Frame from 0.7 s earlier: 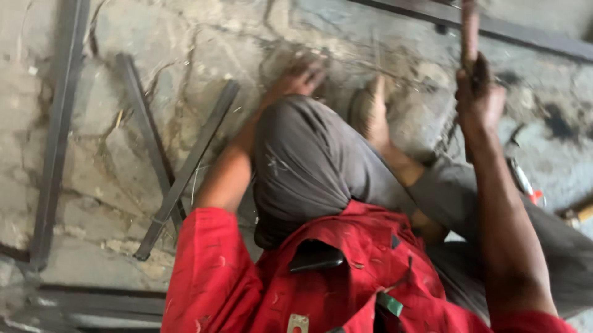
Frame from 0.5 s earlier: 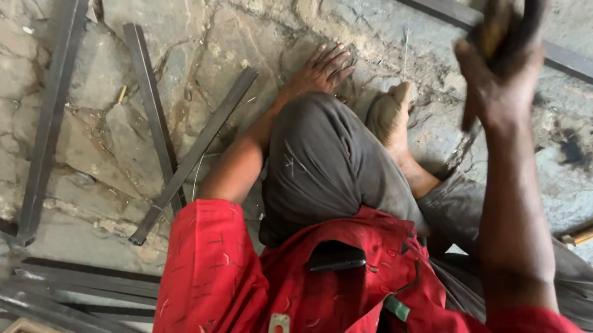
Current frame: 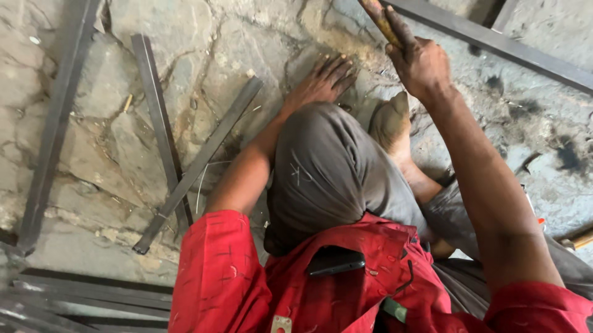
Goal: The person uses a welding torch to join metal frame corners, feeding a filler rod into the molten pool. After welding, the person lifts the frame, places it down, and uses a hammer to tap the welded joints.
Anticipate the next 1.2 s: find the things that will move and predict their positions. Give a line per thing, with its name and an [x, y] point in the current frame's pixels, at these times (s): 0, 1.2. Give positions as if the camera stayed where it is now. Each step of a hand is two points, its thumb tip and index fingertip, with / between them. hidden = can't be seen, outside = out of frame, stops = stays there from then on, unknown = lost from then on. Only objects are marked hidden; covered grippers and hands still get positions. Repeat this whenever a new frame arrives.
wooden-handled hammer: [380, 17] [525, 162]
right hand: [391, 46]/[398, 5] [513, 188]/[504, 181]

